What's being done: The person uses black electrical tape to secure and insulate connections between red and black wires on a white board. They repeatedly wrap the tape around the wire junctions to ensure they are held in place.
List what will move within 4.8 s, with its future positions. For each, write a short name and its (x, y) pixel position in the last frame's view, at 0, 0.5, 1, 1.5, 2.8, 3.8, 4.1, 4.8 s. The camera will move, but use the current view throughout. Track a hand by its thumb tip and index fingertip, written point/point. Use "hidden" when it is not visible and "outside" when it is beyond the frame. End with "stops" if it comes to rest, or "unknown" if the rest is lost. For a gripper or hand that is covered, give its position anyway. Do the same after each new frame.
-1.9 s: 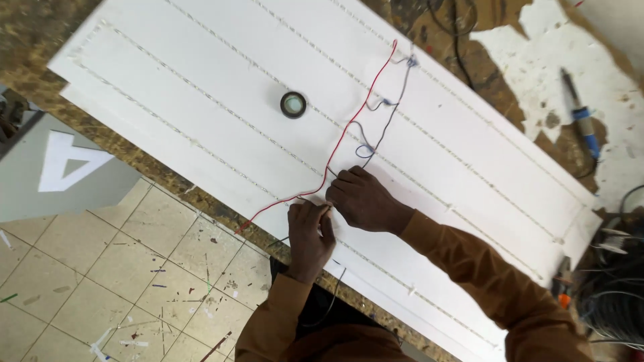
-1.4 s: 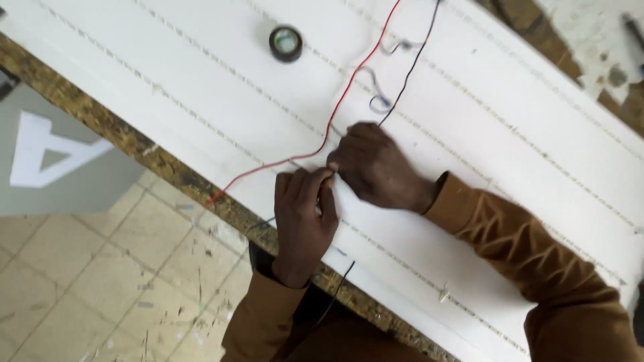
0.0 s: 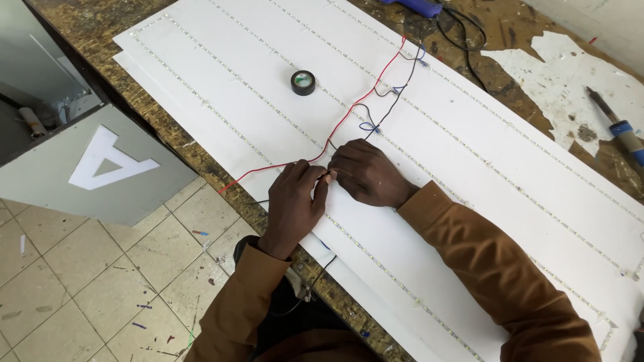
roll of black electrical tape: (303, 82) (303, 82) (301, 84) (309, 96) (323, 186) (319, 186) (307, 193) (263, 200)
black wire with blue leads: (364, 138) (366, 135) (347, 143) (341, 150) stops
left hand: (327, 175)/(328, 174) (325, 178)/(326, 179) (302, 105)/(310, 87) (295, 93)/(309, 77) (315, 195)/(319, 171) (305, 190)/(317, 168) (293, 196)/(305, 175) (245, 214)/(234, 186)
right hand: (332, 173)/(329, 171) (333, 173)/(331, 171) (353, 152)/(343, 141) (357, 148)/(352, 137) (353, 184)/(351, 161) (328, 235)/(338, 184) (324, 260)/(334, 209) (315, 254)/(315, 234)

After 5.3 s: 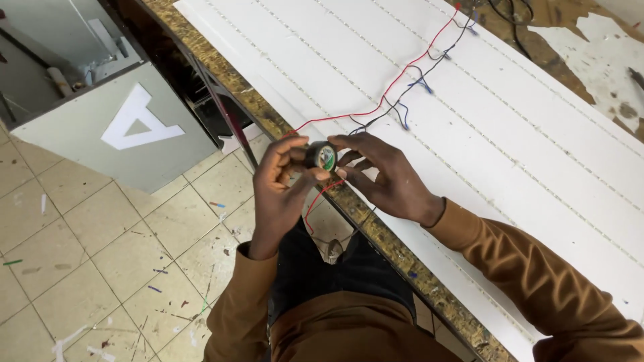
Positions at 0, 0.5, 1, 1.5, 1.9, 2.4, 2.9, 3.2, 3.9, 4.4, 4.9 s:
roll of black electrical tape: (321, 157) (355, 133) (332, 145) (300, 177) (312, 171) (323, 162) (325, 170) (338, 182) (335, 206) (288, 196) (254, 199)
strip of black tape: hidden hidden hidden hidden hidden hidden hidden hidden (352, 175) (316, 178) (291, 174)
left hand: (325, 171)/(303, 138) (358, 158)/(355, 128) (336, 170)/(351, 151) (311, 196)/(310, 182) (317, 192)/(326, 180) (330, 182)/(325, 164) (339, 196)/(324, 163) (349, 207)/(334, 172) (339, 214)/(329, 191) (306, 194)/(290, 183) (264, 201)/(252, 200)
right hand: (341, 168)/(330, 134) (370, 151)/(371, 129) (356, 155)/(352, 148) (324, 181)/(315, 178) (336, 176)/(329, 174) (347, 171)/(336, 158) (347, 173)/(338, 175) (345, 158)/(341, 159) (367, 154)/(365, 150) (337, 165)/(336, 164) (321, 145)/(320, 146)

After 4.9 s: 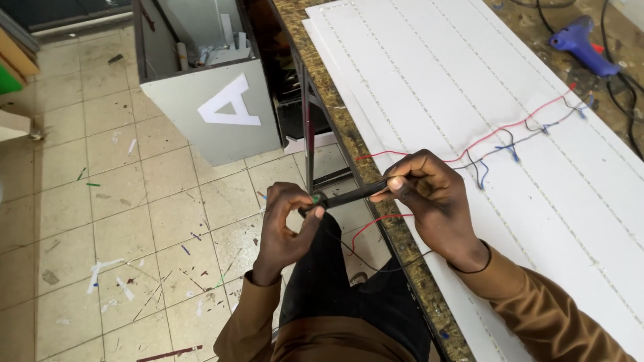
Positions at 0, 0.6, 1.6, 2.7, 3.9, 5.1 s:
roll of black electrical tape: (314, 204) (387, 159) (416, 173) hidden (493, 207) (481, 215)
strip of black tape: (356, 194) (445, 182) (441, 184) hidden (580, 208) (493, 205)
left hand: (321, 209)/(312, 204) (400, 180)/(411, 170) (411, 180)/(464, 160) (482, 193)/(511, 173) (507, 227)/(515, 224) (509, 186)/(513, 191)
right hand: (396, 179)/(395, 179) (505, 215)/(484, 189) (446, 193)/(428, 197) (495, 190)/(498, 198) (589, 159)/(577, 133) (537, 171)/(478, 165)

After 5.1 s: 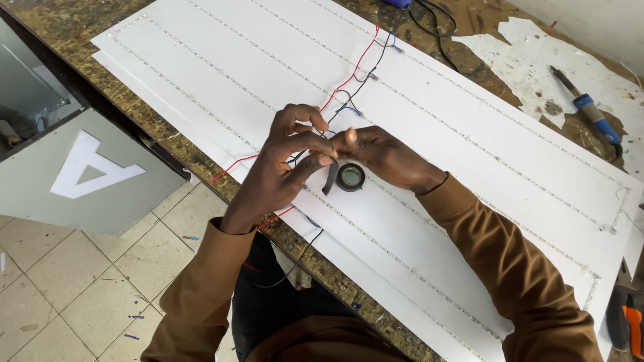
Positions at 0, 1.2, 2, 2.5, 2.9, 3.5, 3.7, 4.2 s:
strip of black tape: (331, 176) (369, 143) (376, 145) (376, 157) (374, 157) (374, 160) (373, 160) (361, 145)
black wire with blue leads: (324, 129) (342, 114) (349, 117) (344, 124) stops
left hand: (329, 157)/(335, 159) (343, 133)/(344, 126) (343, 127)/(342, 133) (337, 136)/(339, 131) (341, 131)/(337, 118) (342, 132)/(341, 120) (341, 133)/(341, 124) (333, 127)/(339, 128)
right hand: (351, 129)/(313, 141) (364, 108)/(358, 112) (364, 107)/(360, 114) (357, 128)/(351, 128) (357, 124)/(350, 124) (351, 128)/(344, 129) (351, 128)/(343, 129) (350, 129)/(344, 134)

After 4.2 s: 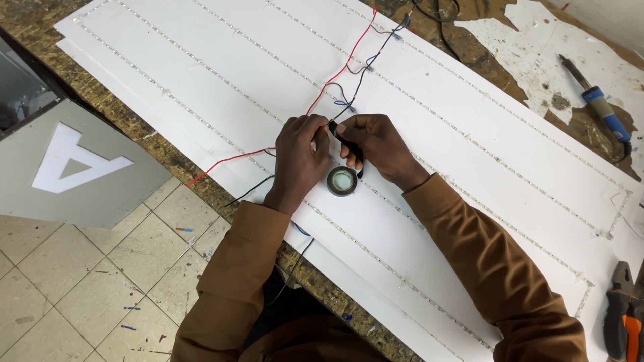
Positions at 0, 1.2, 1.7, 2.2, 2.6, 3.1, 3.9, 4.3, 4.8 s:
strip of black tape: (350, 147) (346, 139) (313, 103) (313, 108) (335, 129) (320, 114) (319, 118) (336, 144) (332, 121)
left hand: (320, 127)/(327, 129) (323, 133)/(324, 134) (322, 134)/(328, 128) (321, 133)/(327, 131) (319, 135)/(330, 133) (316, 144)/(325, 133) (319, 140)/(329, 135) (317, 135)/(325, 138) (321, 153)/(331, 140)
right hand: (338, 129)/(332, 134) (333, 116)/(325, 124) (340, 118)/(333, 106) (317, 121)/(314, 111) (342, 115)/(334, 115) (331, 109)/(327, 116) (348, 127)/(325, 116) (331, 134)/(329, 129) (338, 111)/(324, 112)

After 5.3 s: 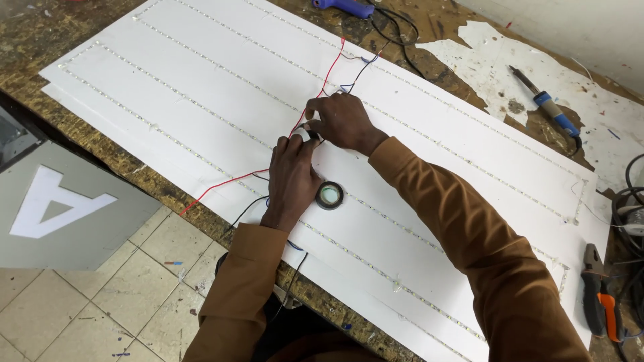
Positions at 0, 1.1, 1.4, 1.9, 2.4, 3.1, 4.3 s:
strip of black tape: (310, 132) (310, 135) (312, 128) (307, 133) (323, 143) (305, 128) (321, 146)
left hand: (307, 162)/(318, 141) (302, 156)/(311, 148) (304, 156)/(313, 137) (302, 154)/(312, 143) (302, 152)/(310, 145) (305, 157)/(315, 146) (306, 147)/(311, 138)
right hand: (314, 122)/(311, 118) (313, 125)/(304, 126) (316, 128)/(310, 133) (329, 142)/(299, 123) (317, 140)/(307, 140) (304, 137)/(306, 140) (319, 135)/(301, 126)

